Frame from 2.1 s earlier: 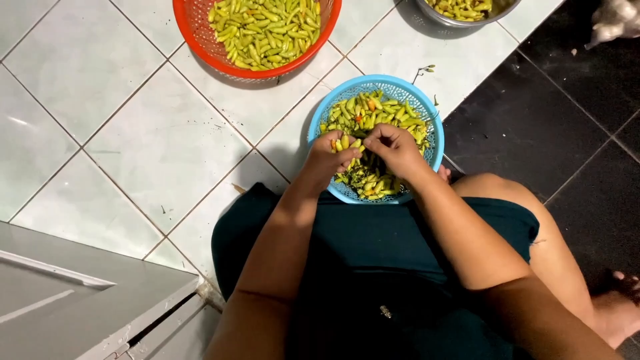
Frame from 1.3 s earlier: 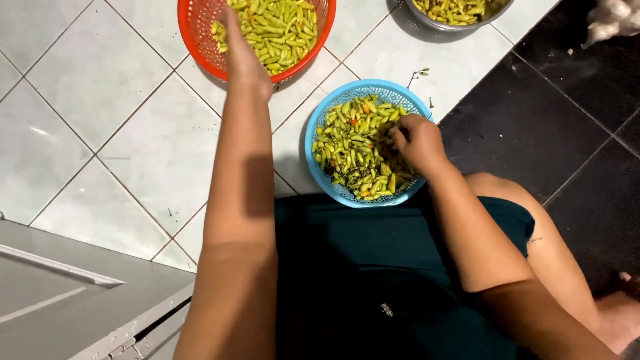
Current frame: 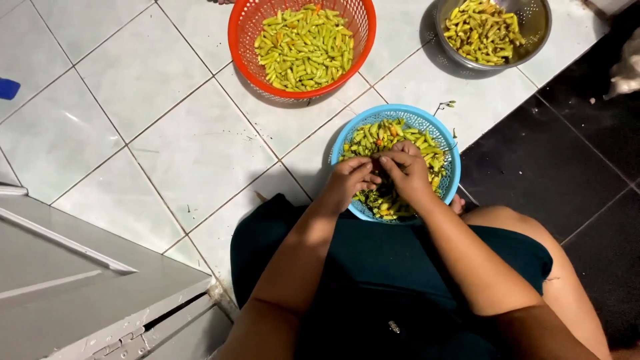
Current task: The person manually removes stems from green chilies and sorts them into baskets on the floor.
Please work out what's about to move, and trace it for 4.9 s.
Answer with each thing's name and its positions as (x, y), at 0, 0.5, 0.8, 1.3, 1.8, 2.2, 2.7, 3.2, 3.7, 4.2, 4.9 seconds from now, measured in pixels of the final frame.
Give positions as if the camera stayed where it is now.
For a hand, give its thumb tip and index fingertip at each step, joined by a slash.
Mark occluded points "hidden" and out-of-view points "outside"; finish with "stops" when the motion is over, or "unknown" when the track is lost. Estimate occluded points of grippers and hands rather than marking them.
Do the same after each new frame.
green chili: hidden hidden hidden hidden hidden hidden hidden hidden hidden (391, 173) (377, 171)
left hand: (370, 164)/(370, 161) (378, 166)/(380, 170) (379, 167)/(380, 173) (370, 163)/(375, 163) (388, 172)/(388, 181) (387, 171)/(380, 183) (373, 163)/(378, 163) (381, 172)/(379, 173) (379, 167)/(382, 168) (385, 172)/(387, 174) (376, 169)/(381, 177)
right hand: (381, 160)/(378, 156) (384, 169)/(389, 166) (384, 162)/(390, 165) (394, 132)/(401, 130) (396, 162)/(405, 168) (396, 151)/(407, 156) (394, 178)/(398, 171) (404, 162)/(412, 163) (404, 176)/(404, 170) (400, 167)/(399, 166) (380, 166)/(388, 165)

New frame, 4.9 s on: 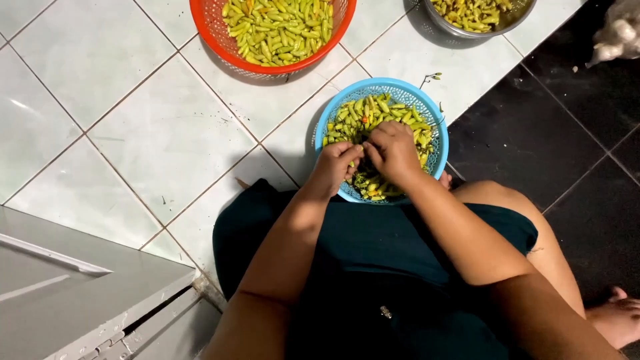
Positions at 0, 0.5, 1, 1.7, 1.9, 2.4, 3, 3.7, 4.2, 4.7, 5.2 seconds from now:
handful of green chilies: (352, 165) (345, 162) (349, 157) (341, 151) (343, 152) (353, 164) (347, 153) (344, 157) (349, 159) (339, 153) (331, 152)
green chili: hidden hidden (364, 152) (356, 146) (346, 145) hidden hidden hidden hidden hidden hidden
left hand: (358, 148)/(364, 156) (347, 140)/(359, 150) (364, 151)/(366, 152) (354, 146)/(354, 145) (335, 132)/(349, 138) (363, 146)/(365, 147) (359, 150)/(359, 149) (355, 145)/(355, 145) (361, 149)/(361, 153) (341, 136)/(345, 138) (328, 131)/(334, 129)
right hand: (363, 145)/(371, 144) (358, 121)/(367, 117) (372, 155)/(376, 151) (370, 136)/(379, 138) (366, 152)/(371, 144) (378, 146)/(376, 138) (375, 141)/(379, 142) (374, 152)/(378, 146) (369, 147)/(377, 150) (384, 154)/(390, 142) (374, 158)/(373, 148)

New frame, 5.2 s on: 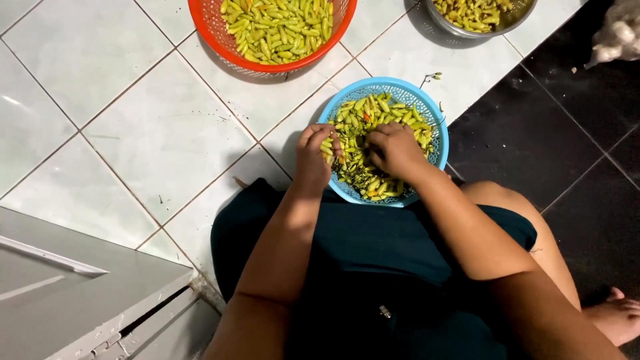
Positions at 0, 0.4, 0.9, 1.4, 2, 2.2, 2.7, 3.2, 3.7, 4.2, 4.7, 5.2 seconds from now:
handful of green chilies: (329, 149) (333, 150) (343, 155) (334, 146) (331, 148) (330, 151) (335, 157) (339, 153) (330, 149) (342, 154) (344, 150) (346, 149)
left hand: (326, 128)/(332, 127) (335, 131)/(338, 130) (355, 144)/(357, 144) (348, 141)/(349, 139) (330, 136)/(338, 127) (331, 130)/(338, 130) (343, 134)/(345, 137) (355, 143)/(354, 145) (331, 131)/(338, 120) (347, 132)/(352, 132) (358, 139)/(356, 146) (348, 132)/(357, 131)
right hand: (372, 156)/(371, 145) (359, 146)/(363, 142) (367, 148)/(370, 144) (362, 138)/(365, 140) (352, 144)/(359, 136) (368, 138)/(371, 135) (372, 134)/(370, 129) (361, 140)/(366, 141) (354, 143)/(359, 132) (362, 134)/(362, 133) (366, 139)/(368, 139) (429, 119)/(432, 115)

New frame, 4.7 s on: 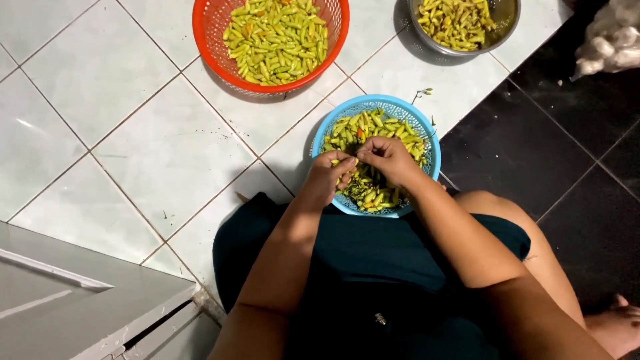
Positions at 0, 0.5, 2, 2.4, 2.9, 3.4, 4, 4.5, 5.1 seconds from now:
handful of green chilies: (340, 168) (342, 167) (347, 172) (339, 167) (336, 171) (350, 181) (350, 180) (344, 179) (341, 174)
green chili: hidden hidden (365, 160) (348, 156) (343, 165) hidden hidden hidden hidden
left hand: (353, 158)/(351, 165) (342, 151)/(352, 150) (357, 160)/(359, 163) (338, 154)/(339, 150) (334, 155)/(338, 149) (366, 169)/(369, 164) (368, 177)/(363, 178) (354, 163)/(356, 161) (355, 161)/(356, 159)
right hand: (360, 157)/(362, 157) (420, 138)/(423, 134) (376, 157)/(382, 160) (416, 151)/(420, 144) (388, 163)/(391, 156) (385, 151)/(388, 154) (376, 148)/(382, 149) (398, 157)/(409, 146) (361, 166)/(365, 162)

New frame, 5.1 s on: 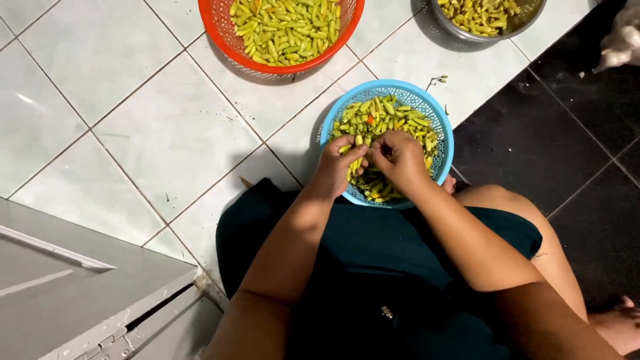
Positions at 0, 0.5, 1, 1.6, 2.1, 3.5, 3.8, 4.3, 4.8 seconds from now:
right hand: (373, 150)/(377, 147) (374, 139)/(383, 146) (430, 124)/(436, 119) (380, 147)/(386, 144) (383, 144)/(389, 149) (386, 140)/(392, 148) (383, 140)/(393, 152) (427, 116)/(425, 104) (410, 122)/(417, 116)

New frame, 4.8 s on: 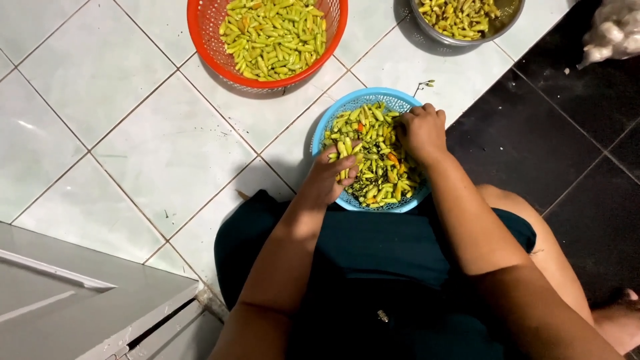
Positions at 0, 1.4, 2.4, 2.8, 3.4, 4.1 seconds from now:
green chili: hidden hidden hidden hidden (382, 151) (369, 154)
left hand: (353, 156)/(358, 144) (361, 160)/(359, 155) (207, 28)/(234, 26) (310, 133)/(324, 126) (377, 155)/(378, 141) (371, 155)/(370, 151)
right hand: (397, 130)/(403, 124) (372, 150)/(379, 156) (442, 114)/(440, 104) (389, 140)/(394, 130) (378, 143)/(384, 145) (379, 152)/(381, 155)

